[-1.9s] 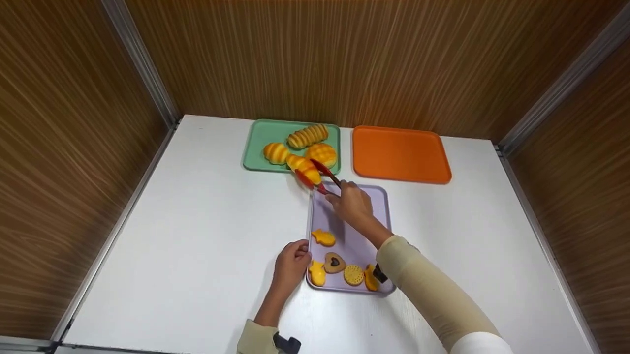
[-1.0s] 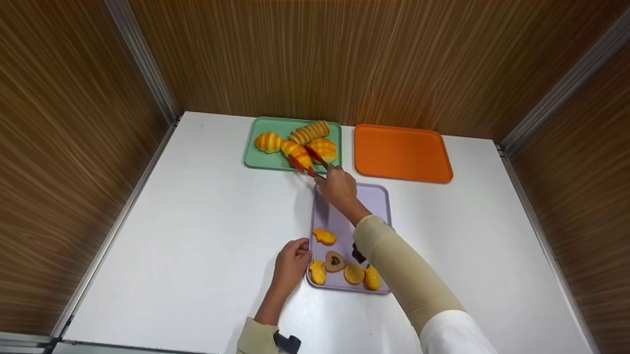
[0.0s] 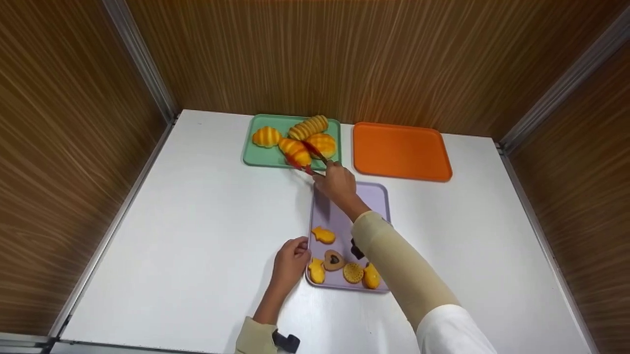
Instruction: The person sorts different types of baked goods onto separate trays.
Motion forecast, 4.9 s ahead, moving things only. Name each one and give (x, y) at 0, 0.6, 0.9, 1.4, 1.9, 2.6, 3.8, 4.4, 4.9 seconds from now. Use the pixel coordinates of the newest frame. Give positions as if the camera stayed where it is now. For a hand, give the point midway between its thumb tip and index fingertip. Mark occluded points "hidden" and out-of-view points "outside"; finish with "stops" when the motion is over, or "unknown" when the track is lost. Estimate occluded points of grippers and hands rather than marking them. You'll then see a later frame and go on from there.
red-tipped kitchen tongs: (316, 164) (326, 167) (337, 177) (349, 212) (356, 241) (357, 245) (421, 197) (452, 187) (451, 186)
yellow fish-shaped cookie: (324, 235) (324, 235) (324, 235) (324, 235) (324, 235) (325, 233) (398, 175) (437, 168) (439, 169)
right hand: (326, 169) (338, 172) (351, 188) (366, 219) (377, 247) (378, 252) (437, 212) (462, 203) (461, 202)

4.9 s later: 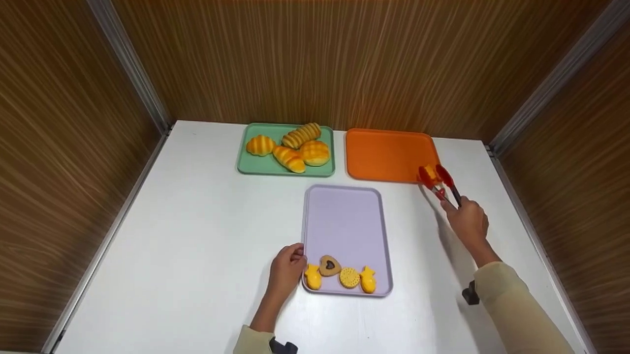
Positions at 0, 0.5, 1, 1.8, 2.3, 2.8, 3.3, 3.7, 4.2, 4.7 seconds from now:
red-tipped kitchen tongs: (443, 189) (426, 199) (397, 226) (368, 267) (365, 269) (368, 263) (378, 245) (399, 216) (423, 194) (425, 183)
brown heart-shaped cookie: (330, 265) (330, 265) (330, 265) (330, 265) (330, 265) (333, 256) (343, 234) (371, 199) (400, 174) (408, 166)
right hand: (453, 205) (440, 213) (418, 234) (390, 268) (387, 269) (391, 265) (400, 250) (420, 226) (438, 204) (435, 199)

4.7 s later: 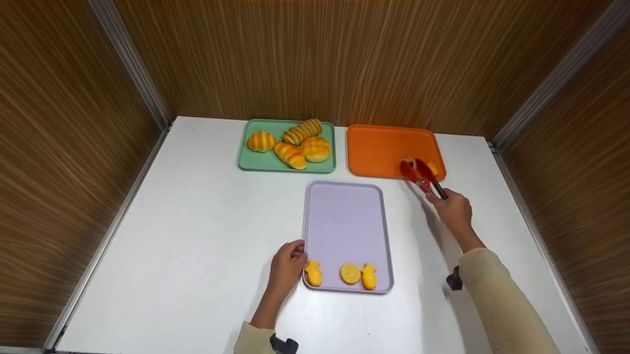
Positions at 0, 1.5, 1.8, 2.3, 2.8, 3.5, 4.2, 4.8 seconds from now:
red-tipped kitchen tongs: (426, 180) (403, 197) (385, 217) (362, 256) (353, 275) stops
right hand: (436, 195) (419, 207) (405, 225) (385, 258) (376, 275) stops

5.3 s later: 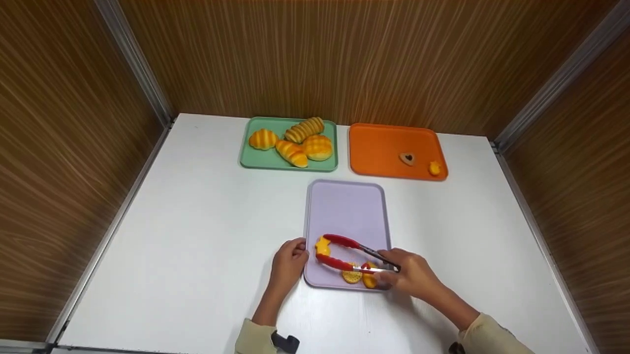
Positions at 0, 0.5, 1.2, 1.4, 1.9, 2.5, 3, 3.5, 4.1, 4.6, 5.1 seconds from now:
red-tipped kitchen tongs: (356, 257) (356, 257) (374, 232) (385, 221) (408, 199) (417, 184) (423, 177) (424, 176) (422, 182) (403, 207) (391, 242)
brown heart-shaped cookie: (408, 158) (408, 158) (408, 158) (408, 158) (408, 158) (408, 158) (413, 154) (421, 154) stops
yellow fish-shaped cookie: (323, 247) (322, 248) (342, 217) (354, 204) (384, 182) (397, 167) (407, 161) stops
right hand: (381, 261) (380, 261) (396, 239) (406, 228) (427, 208) (432, 194) (436, 192) (437, 192) (435, 196) (423, 215) (415, 243)

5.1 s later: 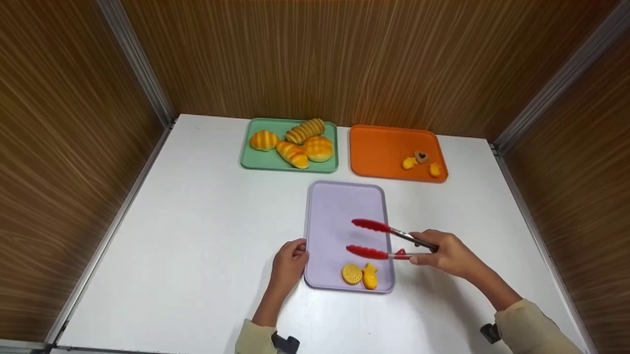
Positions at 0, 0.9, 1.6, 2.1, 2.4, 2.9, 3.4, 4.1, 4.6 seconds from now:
red-tipped kitchen tongs: (391, 243) (387, 266) (384, 259) (385, 257) (386, 252) (390, 230) (404, 201) (408, 175) (405, 168)
round yellow biscuit: (351, 273) (352, 265) (347, 256) (347, 253) (350, 246) (358, 219) (378, 184) (392, 162) (387, 158)
right hand: (415, 245) (410, 263) (406, 259) (407, 259) (409, 254) (415, 235) (425, 210) (423, 185) (418, 180)

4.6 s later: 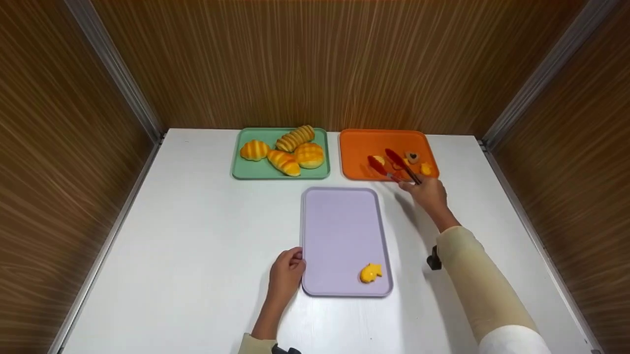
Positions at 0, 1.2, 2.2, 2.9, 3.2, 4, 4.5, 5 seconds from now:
red-tipped kitchen tongs: (396, 170) (411, 213) (411, 271) (409, 269) (409, 270) (401, 246) (394, 216) (391, 192)
yellow fish-shaped cookie: (370, 273) (370, 273) (370, 273) (375, 267) (375, 266) (370, 237) (366, 204) (369, 177)
right hand: (410, 181) (432, 220) (435, 268) (434, 268) (433, 269) (427, 250) (417, 223) (409, 199)

